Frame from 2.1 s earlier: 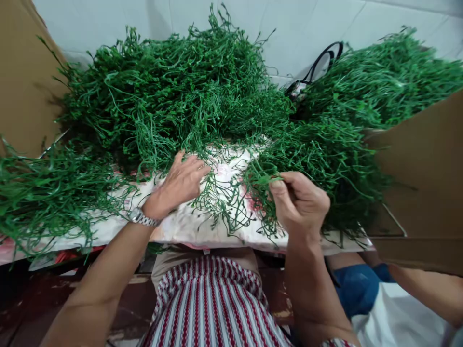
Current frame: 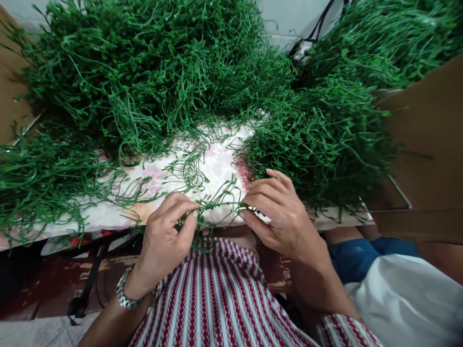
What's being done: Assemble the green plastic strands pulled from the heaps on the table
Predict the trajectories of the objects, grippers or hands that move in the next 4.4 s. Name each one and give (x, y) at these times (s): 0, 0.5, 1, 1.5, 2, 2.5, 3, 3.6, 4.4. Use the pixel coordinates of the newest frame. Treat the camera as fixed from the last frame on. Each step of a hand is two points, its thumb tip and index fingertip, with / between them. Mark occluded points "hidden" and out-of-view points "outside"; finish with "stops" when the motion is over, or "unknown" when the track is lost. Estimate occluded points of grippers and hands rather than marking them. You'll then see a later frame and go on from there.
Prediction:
green plastic sprig with thin strands: (213, 210) (207, 218) (196, 227) (200, 233) (201, 234) (205, 243) (197, 225) (196, 227) (199, 250)
left hand: (192, 213)/(199, 209) (202, 217)/(210, 210) (198, 213)/(203, 214) (206, 218)/(209, 217) (203, 217)/(203, 229) (201, 254)/(198, 273) (203, 208)/(207, 211) (203, 207)/(202, 213) (206, 245)/(200, 259)
right hand: (244, 209)/(244, 208) (211, 219)/(212, 203) (219, 221)/(208, 206) (215, 218)/(210, 214) (209, 226)/(209, 217) (222, 260)/(232, 259) (227, 209)/(221, 204) (208, 216)/(209, 216) (216, 252)/(222, 258)

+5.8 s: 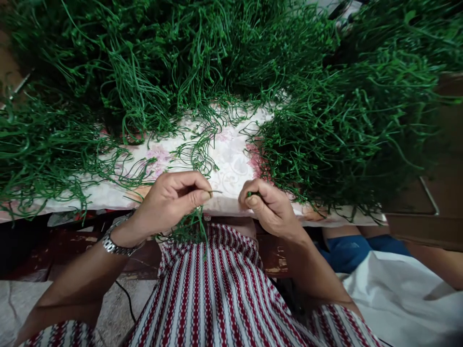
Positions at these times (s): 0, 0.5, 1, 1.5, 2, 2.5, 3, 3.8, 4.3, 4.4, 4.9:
green plastic sprig with thin strands: (190, 224) (194, 217) (198, 219) (189, 209) (200, 214) (203, 217) (201, 217) (198, 230) (186, 233) (185, 233) (192, 227)
small bunch of green plastic bits: (252, 195) (226, 192) (225, 194) (251, 184) (229, 187) (244, 189) (225, 194) hidden hidden hidden hidden
left hand: (212, 194)/(209, 202) (219, 180)/(216, 185) (209, 179)/(205, 185) (199, 159)/(197, 166) (217, 170)/(225, 161) (203, 187)/(204, 189) (202, 195)/(203, 196) (196, 201)/(202, 215) (198, 197)/(204, 210) (196, 188)/(205, 193) (199, 183)/(201, 190)
right hand: (245, 200)/(242, 206) (210, 195)/(210, 189) (210, 197)/(214, 196) (246, 185)/(241, 188) (211, 187)/(213, 188) (221, 190)/(218, 174) (213, 193)/(208, 187) (216, 205)/(221, 209) (214, 201)/(212, 201) (216, 191)/(209, 189) (215, 189)/(207, 182)

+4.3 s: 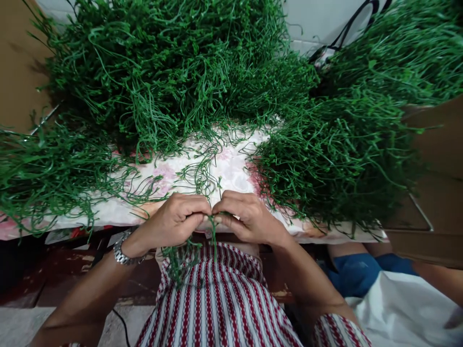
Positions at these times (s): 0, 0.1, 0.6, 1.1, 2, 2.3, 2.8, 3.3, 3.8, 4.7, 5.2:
green plastic sprig with thin strands: (190, 251) (189, 250) (196, 245) (199, 239) (193, 247) (188, 264) (184, 238) (192, 239) (162, 273) (195, 231) (199, 229)
small bunch of green plastic bits: hidden hidden hidden (227, 204) hidden hidden (224, 204) (214, 206) (238, 273) (218, 210) (213, 220)
left hand: (201, 215)/(206, 227) (199, 206)/(207, 211) (202, 201)/(204, 208) (209, 205)/(210, 204) (200, 210)/(206, 217) (202, 237)/(198, 252) (211, 209)/(212, 215) (199, 203)/(205, 210) (198, 255)/(193, 272) (207, 198)/(203, 200) (204, 203)/(208, 211)
right hand: (216, 219)/(214, 219) (218, 209)/(211, 207) (216, 207)/(209, 200) (217, 202)/(212, 204) (217, 211)/(213, 214) (229, 242)/(227, 251) (218, 203)/(217, 209) (202, 216)/(207, 213) (232, 274)/(237, 286) (202, 214)/(209, 211) (201, 219)/(205, 225)

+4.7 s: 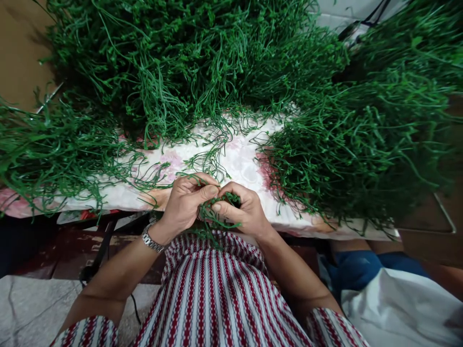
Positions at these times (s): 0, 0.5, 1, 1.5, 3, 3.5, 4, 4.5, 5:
green plastic sprig with thin strands: (206, 220) (210, 217) (203, 207) (197, 218) (211, 236) (208, 227) (204, 216) (207, 217) (209, 213)
small bunch of green plastic bits: (230, 200) (225, 209) (224, 252) (274, 196) (276, 203) hidden hidden hidden hidden
left hand: (220, 187)/(216, 189) (217, 192)/(220, 200) (211, 174)/(214, 182) (212, 185)/(211, 189) (225, 205)/(232, 196) unknown
right hand: (214, 203)/(221, 201) (213, 208)/(216, 214) (219, 234)/(221, 243) (263, 196)/(261, 200) (271, 204)/(267, 209) (454, 117)/(452, 106) (260, 199)/(252, 175) (229, 188)/(225, 190) (214, 198)/(214, 185)

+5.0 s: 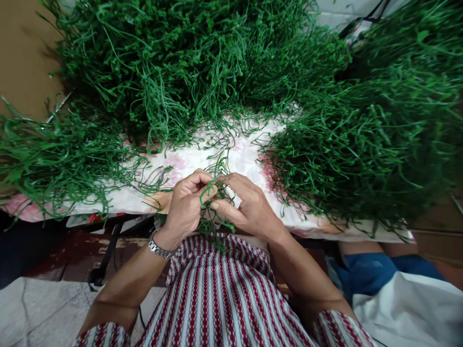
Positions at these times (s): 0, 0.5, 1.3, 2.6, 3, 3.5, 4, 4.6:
green plastic sprig with thin strands: (211, 217) (214, 218) (214, 218) (215, 228) (202, 232) (203, 236) (359, 217) hidden
green plastic sprig with long stem: hidden hidden hidden hidden hidden (228, 187) (223, 187) (214, 185)
left hand: (221, 185)/(214, 188) (221, 187)/(217, 182) (216, 187)/(212, 183) (224, 182)/(222, 188) (197, 173)/(197, 182) (217, 156)/(215, 175) (207, 192)/(208, 177) (208, 188)/(212, 185)
right hand: (215, 201)/(216, 188) (217, 197)/(218, 203) (219, 192)/(219, 200) (219, 201)/(219, 204) (256, 193)/(251, 199) (206, 234)/(202, 223) (231, 195)/(228, 197) (218, 202)/(213, 196)

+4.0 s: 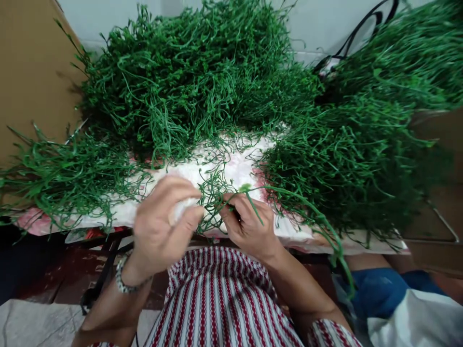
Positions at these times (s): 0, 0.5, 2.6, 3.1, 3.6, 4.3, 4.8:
green plastic sprig with long stem: (215, 198) (209, 197) (215, 212) (214, 227) (214, 232) (208, 228) (205, 241)
left hand: (202, 202)/(203, 189) (205, 200)/(208, 197) (217, 196)/(213, 195) (220, 205)/(214, 205) (213, 210)/(208, 211) (215, 213)/(215, 213) (207, 212)/(204, 215)
right hand: (224, 205)/(221, 207) (213, 212)/(209, 206) (304, 174)/(292, 166) (218, 214)/(226, 222) (216, 219)/(216, 226) (216, 219)/(221, 225) (214, 224)/(217, 233)

